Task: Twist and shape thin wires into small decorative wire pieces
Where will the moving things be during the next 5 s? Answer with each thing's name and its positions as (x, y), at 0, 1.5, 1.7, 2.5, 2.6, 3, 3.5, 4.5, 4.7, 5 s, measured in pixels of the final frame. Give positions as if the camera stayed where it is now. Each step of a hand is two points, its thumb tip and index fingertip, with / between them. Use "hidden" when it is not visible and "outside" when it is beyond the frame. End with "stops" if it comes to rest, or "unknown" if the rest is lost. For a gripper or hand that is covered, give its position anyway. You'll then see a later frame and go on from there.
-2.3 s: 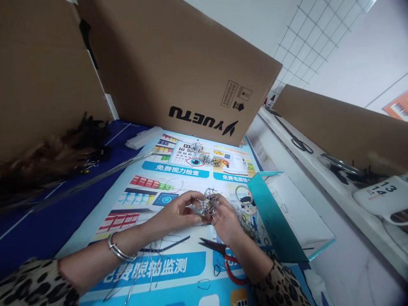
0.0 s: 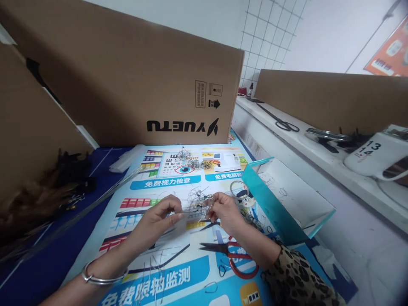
silver wire lattice ornament: (200, 204) (193, 211) (193, 211) (193, 210) (192, 210) (192, 214) (190, 211) (190, 213) (188, 212) (191, 216)
left hand: (182, 213)/(179, 214) (181, 212)/(180, 198) (183, 211)/(183, 201) (180, 204)/(178, 207) (178, 203)/(177, 206) (179, 205)/(177, 206) (179, 203)/(175, 201) (177, 204)/(175, 202) (177, 203)/(175, 202) (179, 211)/(174, 209)
right hand: (210, 206)/(212, 203) (205, 203)/(202, 204) (202, 204)/(201, 206) (206, 202)/(202, 203) (206, 203)/(201, 203) (206, 210)/(200, 212) (205, 210)/(200, 211) (205, 214)/(202, 212) (205, 214)/(198, 211) (205, 214)/(202, 213)

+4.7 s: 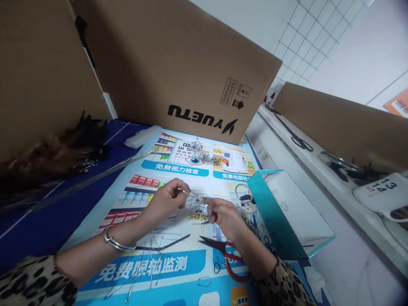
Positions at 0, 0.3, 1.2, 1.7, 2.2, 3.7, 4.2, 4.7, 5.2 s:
silver wire lattice ornament: (198, 205) (202, 209) (200, 212) (202, 207) (203, 207) (201, 204) (206, 201) stops
left hand: (189, 194)/(187, 191) (191, 202)/(187, 199) (194, 203)/(194, 202) (192, 195)/(191, 194) (193, 195)/(191, 196) (191, 191)/(190, 193) (192, 195)/(196, 185) (194, 206)/(193, 204) (193, 204)/(187, 206)
right hand: (214, 210)/(209, 206) (214, 211)/(212, 209) (211, 214)/(207, 208) (217, 214)/(214, 211) (218, 206)/(211, 203) (216, 203)/(215, 206) (221, 199)/(219, 201) (218, 200)/(217, 203) (219, 201)/(218, 209)

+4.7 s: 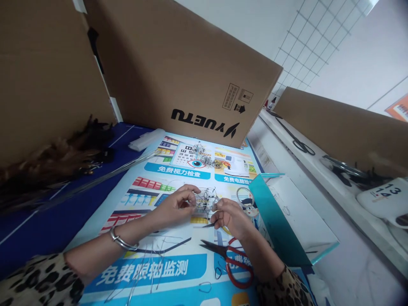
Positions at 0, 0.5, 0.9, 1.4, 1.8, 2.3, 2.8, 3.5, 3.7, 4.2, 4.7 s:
left hand: (195, 209)/(195, 207) (195, 207)/(189, 209) (196, 204)/(189, 208) (197, 204)/(191, 208) (200, 210)/(195, 213) (195, 203)/(189, 207) (197, 204)/(189, 209) (197, 204)/(189, 209) (195, 200)/(188, 203) (194, 199)/(191, 202) (195, 202)/(198, 197)
right hand: (220, 203)/(218, 207) (221, 205)/(220, 212) (224, 200)/(220, 198) (216, 208)/(220, 195) (216, 208)/(219, 199) (223, 205)/(228, 203) (224, 207)/(223, 202) (224, 216)/(224, 211) (224, 209)/(226, 208) (224, 205)/(226, 202) (226, 203)/(224, 203)

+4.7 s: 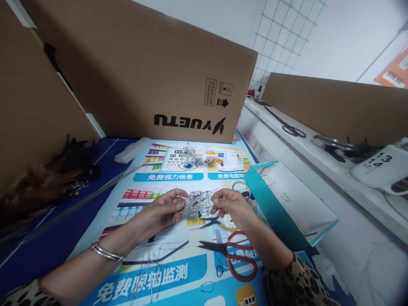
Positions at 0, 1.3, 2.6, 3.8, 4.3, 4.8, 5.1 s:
left hand: (184, 204)/(186, 198) (186, 208)/(186, 206) (185, 203)/(188, 203) (185, 204)/(182, 209) (191, 208)/(187, 212) (185, 204)/(183, 207) (184, 205)/(184, 208)
right hand: (214, 200)/(214, 200) (212, 202)/(214, 204) (214, 200)/(214, 202) (209, 204)/(210, 206) (201, 210)/(203, 211) (211, 202)/(212, 205) (214, 202)/(214, 203)

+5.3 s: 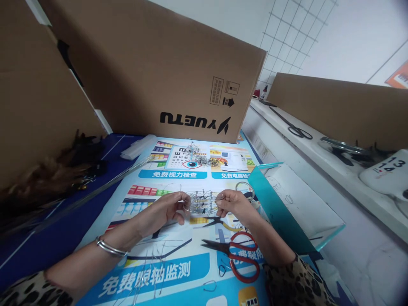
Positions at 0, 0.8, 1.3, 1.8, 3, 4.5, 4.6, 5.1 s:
left hand: (184, 195)/(190, 205) (191, 202)/(188, 208) (194, 205)/(190, 211) (187, 201)/(184, 206) (187, 208)/(183, 214) (188, 206)/(185, 212) (187, 205)/(185, 211) (184, 200)/(183, 207)
right hand: (217, 202)/(217, 203) (217, 202)/(217, 204) (211, 206)/(211, 208) (217, 203)/(217, 203) (219, 197)/(206, 205) (210, 211)/(211, 207) (210, 210)/(212, 207) (215, 208)/(212, 208)

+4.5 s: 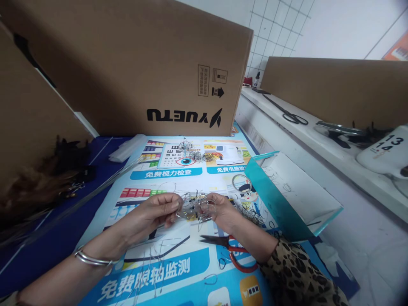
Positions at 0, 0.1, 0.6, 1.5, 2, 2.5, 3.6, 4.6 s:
silver wire lattice ornament: (194, 207) (194, 207) (190, 203) (194, 206) (197, 210) (199, 213) (192, 207) (189, 198)
left hand: (180, 204)/(178, 210) (179, 203)/(177, 209) (175, 199)/(174, 205) (179, 201)/(176, 209) (182, 208)/(180, 213) (185, 211)/(182, 217) (178, 203)/(180, 207) (176, 197)/(172, 203)
right hand: (204, 206)/(206, 203) (204, 206)/(206, 203) (209, 204)/(206, 203) (205, 206)/(201, 202) (198, 215)/(200, 211) (198, 216)/(199, 209) (202, 211)/(197, 203) (207, 206)/(204, 192)

